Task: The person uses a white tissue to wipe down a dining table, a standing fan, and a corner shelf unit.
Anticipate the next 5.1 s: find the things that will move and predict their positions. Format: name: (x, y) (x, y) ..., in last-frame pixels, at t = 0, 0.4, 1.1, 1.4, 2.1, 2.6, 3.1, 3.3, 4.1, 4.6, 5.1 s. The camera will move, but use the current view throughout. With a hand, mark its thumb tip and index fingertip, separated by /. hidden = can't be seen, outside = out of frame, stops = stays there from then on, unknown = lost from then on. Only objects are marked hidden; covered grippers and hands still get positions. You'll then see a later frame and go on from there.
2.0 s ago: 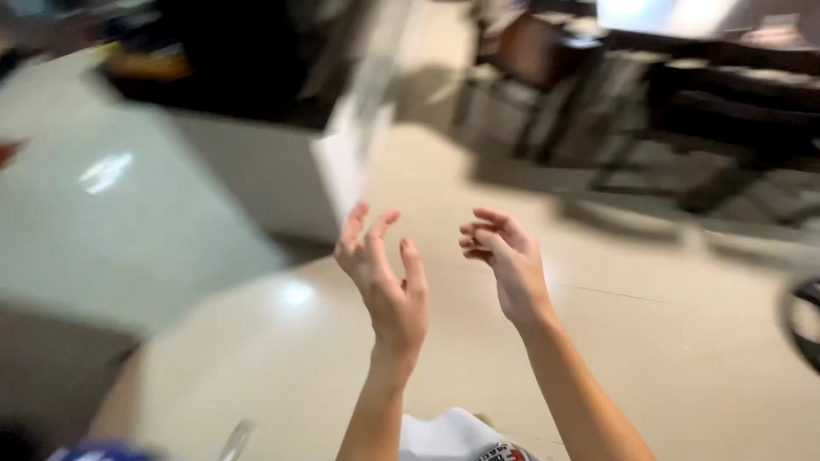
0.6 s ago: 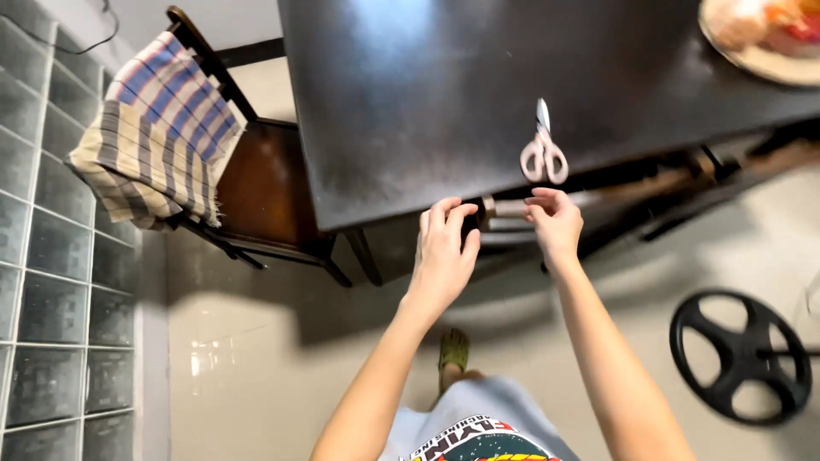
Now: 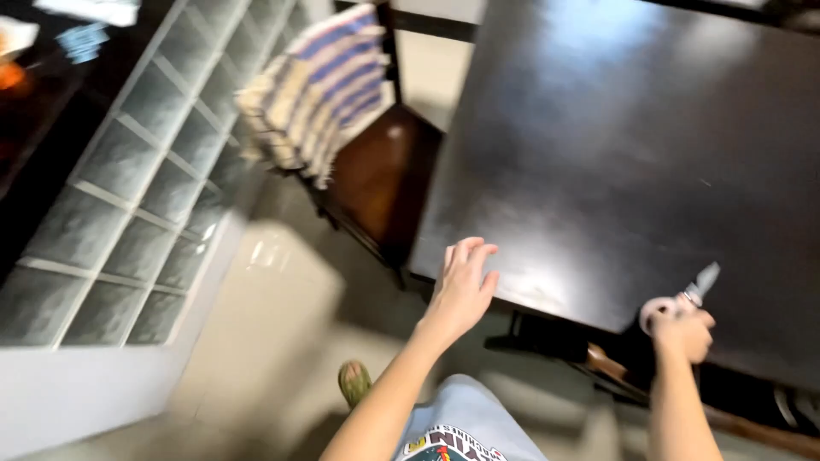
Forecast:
pink-handled scissors: (679, 301) (424, 195) (144, 91) (114, 66) (85, 22) (85, 22) hidden hidden hidden hidden hidden
white tissue: hidden hidden hidden hidden outside (245, 19) (391, 155) (425, 200) (448, 191) (466, 211) (469, 215)
left hand: (495, 273)/(491, 247) (342, 211)/(339, 187) (150, 96)/(151, 85) (125, 69)/(117, 62) outside outside (393, 133)/(403, 125) (430, 153)/(447, 150) (445, 138)/(453, 140) (474, 162)/(477, 159) (458, 183)/(481, 176)
right hand: (654, 307)/(699, 323) (432, 218)/(445, 200) (180, 96)/(180, 85) (139, 30)/(135, 9) outside (269, 25)/(270, 26) (398, 149)/(416, 150) (430, 228)/(459, 228) (480, 214)/(476, 218) (480, 245)/(488, 248) (480, 259)/(490, 265)

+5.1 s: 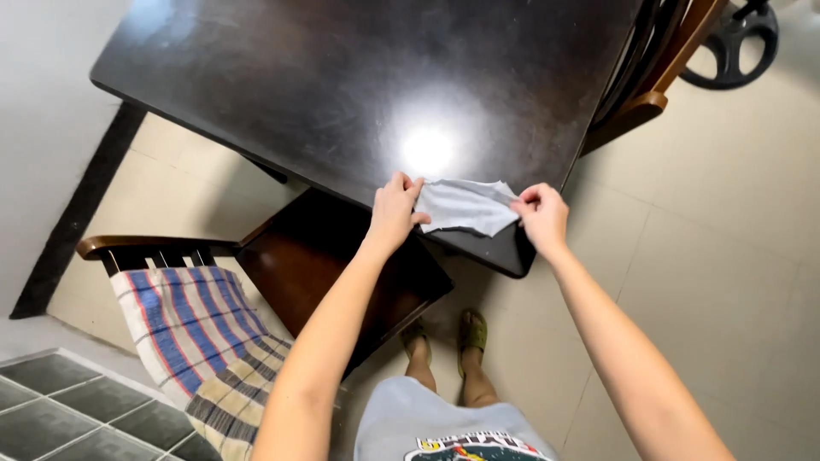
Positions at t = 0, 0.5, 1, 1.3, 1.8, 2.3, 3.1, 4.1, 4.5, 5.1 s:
white tissue: (465, 206) (480, 203) (536, 244) (469, 210) (500, 212) (391, 166) (387, 123) (439, 78) (244, 24) outside
left hand: (427, 211)/(424, 182) (471, 226)/(490, 199) (552, 268)/(548, 231) (476, 227)/(471, 197) (521, 239)/(515, 205) (416, 172)/(387, 149) (420, 131)/(414, 90) (455, 89)/(451, 52) (269, 17)/outside (515, 23)/outside
right hand: (514, 205)/(525, 195) (516, 205)/(524, 199) (602, 236)/(600, 233) (617, 225)/(615, 220) (590, 225)/(588, 219) (473, 179)/(471, 163) (410, 76)/(414, 56) (525, 71)/(559, 43) (471, 58)/(499, 25) (528, 57)/(565, 41)

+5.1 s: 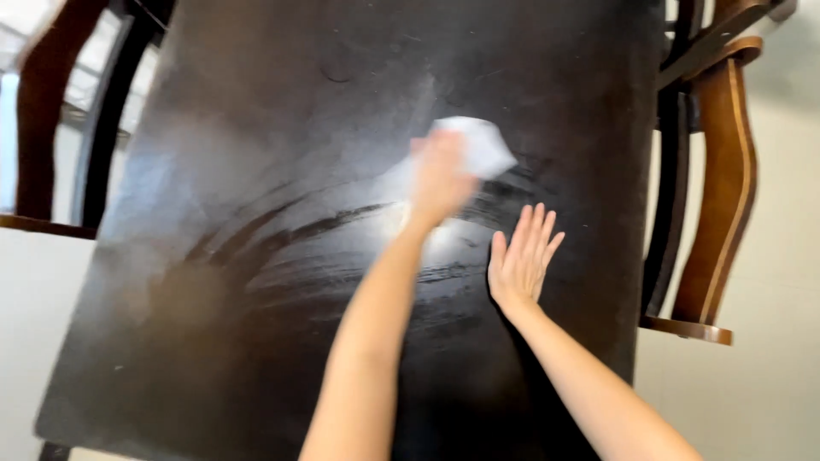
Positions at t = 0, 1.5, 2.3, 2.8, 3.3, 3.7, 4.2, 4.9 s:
white tissue: (455, 154) (497, 365) (587, 57) (471, 176) outside (481, 222) (483, 15) (329, 105)
left hand: (473, 179)/(461, 136) (521, 346)/(477, 337) (603, 68)/(576, 38) (474, 150)/(445, 174) outside (477, 200)/(451, 221) (497, 4)/outside (342, 82)/(303, 93)
right hand: (502, 234)/(537, 207) (590, 262)/(570, 255) (640, 48)/(624, 46) outside outside (543, 17)/(528, 9) outside outside

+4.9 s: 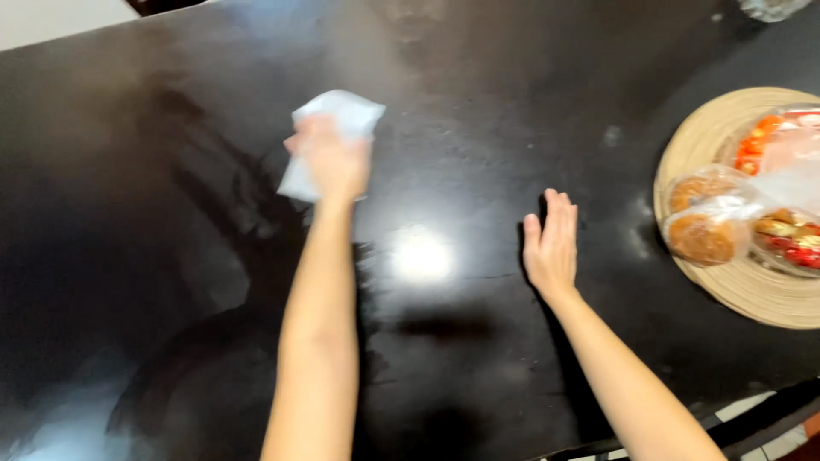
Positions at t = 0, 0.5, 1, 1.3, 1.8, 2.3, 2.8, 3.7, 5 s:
white tissue: (331, 143) (419, 241) (369, 91) (467, 143) (285, 72) (561, 151) (632, 347) (593, 270) (298, 278)
round woven placemat with candy bowl: (766, 202) (766, 202) (766, 202) (766, 202) (766, 202) (766, 202) (766, 202) (757, 237) (403, 206)
clear plastic bag of buns: (733, 211) (733, 211) (733, 211) (733, 211) (733, 211) (733, 211) (733, 211) (694, 235) (315, 242)
left hand: (362, 144)/(325, 116) (442, 256)/(427, 215) (411, 97)/(371, 62) (491, 162)/(489, 131) (314, 67)/(282, 43) (575, 172)/(586, 138) (650, 375)/(667, 338) (614, 232)/(594, 243) (294, 252)/(288, 265)
right hand: (530, 216)/(550, 191) (506, 213)/(524, 182) (478, 169)/(500, 135) (497, 153)/(519, 124) (475, 110)/(497, 82) (546, 200)/(569, 182) (733, 312)/(752, 302) (816, 274)/outside (480, 210)/(501, 184)

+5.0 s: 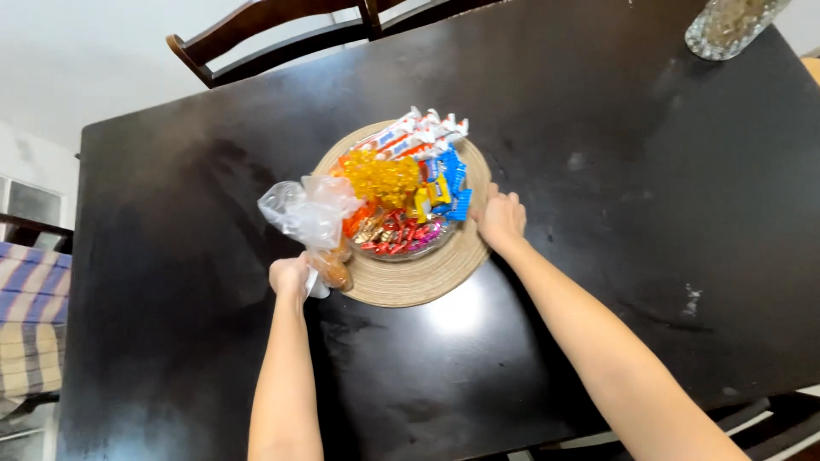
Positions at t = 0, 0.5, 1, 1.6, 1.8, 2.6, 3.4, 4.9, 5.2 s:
white tissue: (311, 279) (354, 346) (686, 314) (635, 288) (659, 220) (631, 303) outside (564, 169) (689, 193)
round woven placemat with candy bowl: (397, 207) (362, 203) stops
clear plastic bag of buns: (318, 233) (285, 245) stops
left hand: (309, 255)/(304, 267) (384, 318)/(356, 307) (724, 338)/(700, 290) (668, 305)/(660, 265) (692, 235)/(688, 198) (664, 329)/(664, 288) outside (595, 166)/(572, 144) (724, 193)/(703, 164)
right hand: (471, 214)/(490, 191) (519, 261)/(534, 228) (740, 291)/(752, 267) (736, 278)/(760, 246) (740, 279)/(762, 248) (757, 275)/(772, 247) outside (751, 193)/(767, 172) (747, 199)/(753, 177)

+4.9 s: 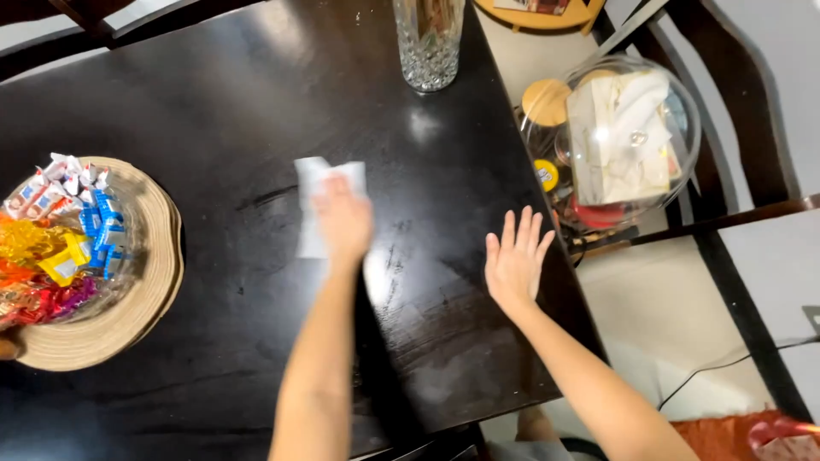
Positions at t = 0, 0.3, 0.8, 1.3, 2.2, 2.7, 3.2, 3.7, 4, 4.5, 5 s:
white tissue: (328, 205) (441, 235) (397, 241) (397, 211) (412, 215) (355, 148) (449, 121) (407, 19) (492, 35) (548, 221) (590, 353)
glass vase of dried stalks: (429, 41) (429, 41) (429, 41) (426, 24) (251, 179) (255, 203) stops
left hand: (361, 200)/(339, 176) (474, 234)/(456, 203) (424, 229)/(397, 208) (423, 205)/(396, 185) (447, 206)/(415, 184) (388, 138)/(360, 117) (467, 121)/(442, 93) (435, 8)/outside (527, 36)/(511, 7) (584, 237)/(579, 194) (646, 378)/(641, 332)
right hand: (490, 237)/(512, 212) (495, 240)/(506, 214) (443, 113)/(480, 64) (412, 73)/(458, 19) (281, 213)/(281, 139) (491, 78)/(499, 54) (511, 77)/(520, 47) (523, 67)/(542, 36) (518, 69)/(545, 37) (593, 180)/(594, 158) (626, 343)/(616, 321)

